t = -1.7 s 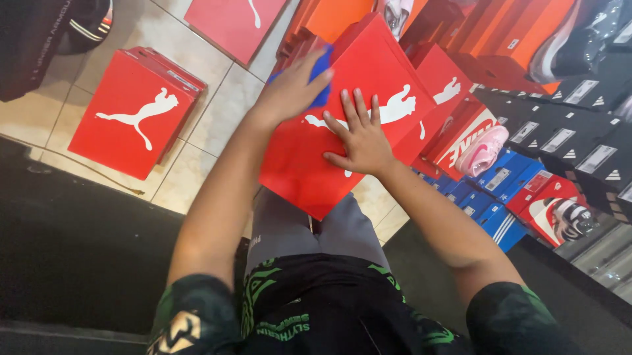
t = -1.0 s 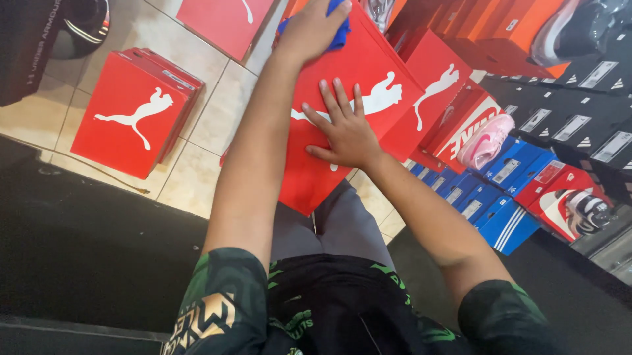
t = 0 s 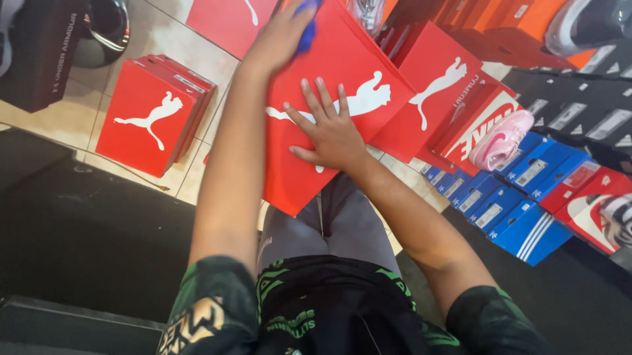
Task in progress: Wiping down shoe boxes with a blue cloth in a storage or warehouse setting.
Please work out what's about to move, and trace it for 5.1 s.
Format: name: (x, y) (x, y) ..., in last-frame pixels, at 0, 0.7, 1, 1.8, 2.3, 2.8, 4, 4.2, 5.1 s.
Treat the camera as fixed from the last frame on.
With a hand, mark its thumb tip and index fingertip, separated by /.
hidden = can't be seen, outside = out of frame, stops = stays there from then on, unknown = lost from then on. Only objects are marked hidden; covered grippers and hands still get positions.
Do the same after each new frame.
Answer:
blue cloth: hidden (229, 152) (279, 189) (287, 168) (266, 155) (325, 51) (331, 21) (390, 82) (516, 41)
red Puma shoe box: (316, 106) (316, 106) (316, 106) (316, 106) (316, 106) (283, 111) (280, 100) (278, 101) (305, 140)
right hand: (288, 146)/(284, 105) (287, 149)/(287, 104) (304, 187)/(298, 162) (277, 179)/(266, 147) (267, 184)/(242, 167) (318, 84)/(325, 23) (326, 20)/(328, 22) (380, 90)/(378, 75) (531, 38)/(512, 7)

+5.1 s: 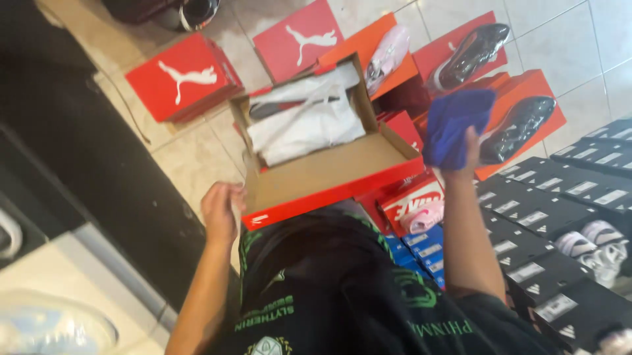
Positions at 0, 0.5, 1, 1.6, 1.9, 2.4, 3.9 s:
blue cloth: (457, 126) (337, 169) (332, 169) (346, 162) (307, 172) (354, 157) (307, 170)
red Puma shoe box: (316, 143) (308, 155) (315, 144) (315, 137) (321, 136) (319, 140) (326, 135)
left hand: (224, 185)/(236, 187) (248, 200)/(249, 187) (261, 188)/(256, 175) (263, 187)/(259, 176) stops
right hand: (465, 125)/(457, 110) (324, 173)/(335, 150) (324, 180)/(327, 157) (330, 172)/(335, 148) (296, 183)/(298, 158) (334, 162)/(347, 140) (296, 183)/(299, 158)

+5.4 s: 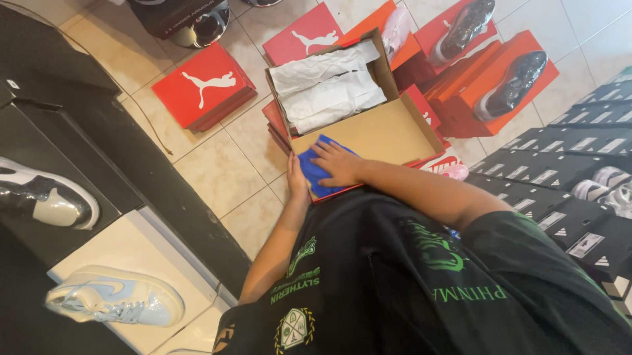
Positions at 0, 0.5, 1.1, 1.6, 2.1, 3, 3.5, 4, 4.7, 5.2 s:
blue cloth: (322, 166) (335, 139) (347, 135) (387, 125) (344, 156) (361, 123) (419, 89) (441, 113) (389, 111) (298, 94)
red Puma shoe box: (346, 110) (343, 111) (350, 114) (345, 113) (343, 111) (342, 113) (342, 108) (345, 105) (327, 111) (234, 111)
left hand: (295, 156)/(292, 150) (294, 152)/(290, 146) (297, 152)/(293, 146) (295, 153)/(293, 146) (295, 153)/(292, 147) (296, 151)/(291, 145) (295, 142)/(311, 141) (289, 143)/(298, 150) (276, 131)/(273, 134) (192, 156)/(193, 165)
right hand: (321, 181)/(315, 158) (328, 153)/(329, 130) (340, 145)/(346, 126) (377, 130)/(382, 113) (343, 167)/(336, 150) (346, 133)/(353, 113) (408, 91)/(408, 76) (430, 99)/(424, 88) (371, 99)/(377, 102) (282, 91)/(287, 90)

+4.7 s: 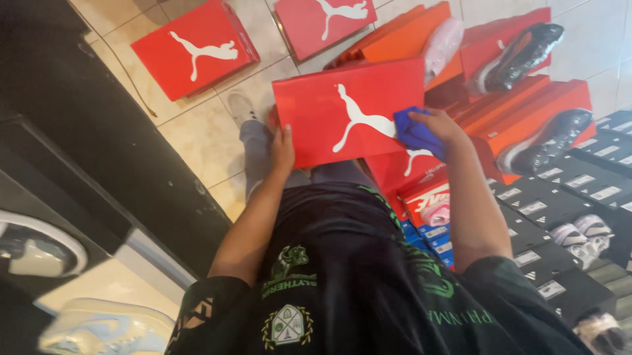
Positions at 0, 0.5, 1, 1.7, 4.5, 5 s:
blue cloth: (419, 133) (323, 86) (271, 116) (269, 107) hidden hidden
red Puma shoe box: (351, 113) (249, 94) (210, 128) (215, 103) (226, 78) (226, 78)
red Puma shoe box: (326, 18) (326, 18) (326, 18) (326, 18) (351, 23) (352, 25)
left hand: (289, 121)/(284, 119) (188, 128)/(186, 134) (171, 152)/(166, 149) (176, 121)/(174, 119) (325, 27)/(309, 28) (323, 24)/(308, 22)
right hand: (404, 116)/(408, 118) (305, 80)/(311, 75) (260, 106)/(267, 93) (261, 96)/(274, 86) unknown

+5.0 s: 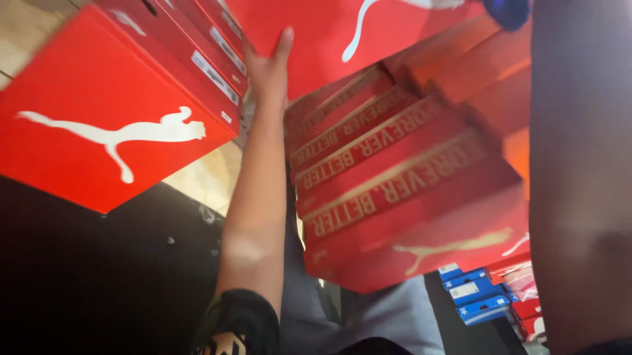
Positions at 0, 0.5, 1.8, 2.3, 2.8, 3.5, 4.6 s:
blue cloth: hidden (607, 151) outside outside outside outside outside
red Puma shoe box: (351, 25) (327, 148) (428, 318) stops
left hand: (284, 34)/(252, 22) (235, 239)/(182, 201) outside/(275, 352) outside outside outside outside

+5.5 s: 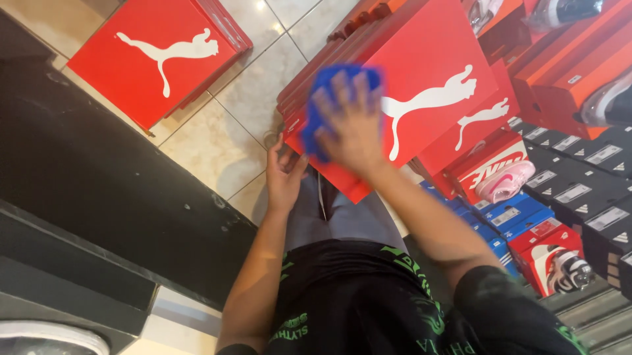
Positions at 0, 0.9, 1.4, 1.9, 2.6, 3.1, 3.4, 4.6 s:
blue cloth: (342, 110) (387, 163) (414, 91) (451, 57) (382, 100) (418, 94) (369, 82) (375, 77)
red Puma shoe box: (393, 101) (393, 101) (387, 99) (386, 102) (395, 98) (373, 101) (376, 106) (382, 129)
left hand: (305, 158)/(282, 137) (321, 153)/(297, 135) (308, 160)/(289, 146) (303, 163)/(287, 145) (276, 186)/(294, 148) (303, 144)/(272, 144) (302, 141)/(270, 140) (302, 148)/(269, 144)
right hand: (317, 134)/(318, 96) (371, 185)/(364, 158) (387, 119)/(389, 77) (410, 81)/(418, 35) (359, 136)/(345, 103) (391, 115)/(397, 77) (347, 109)/(338, 68) (350, 89)/(373, 70)

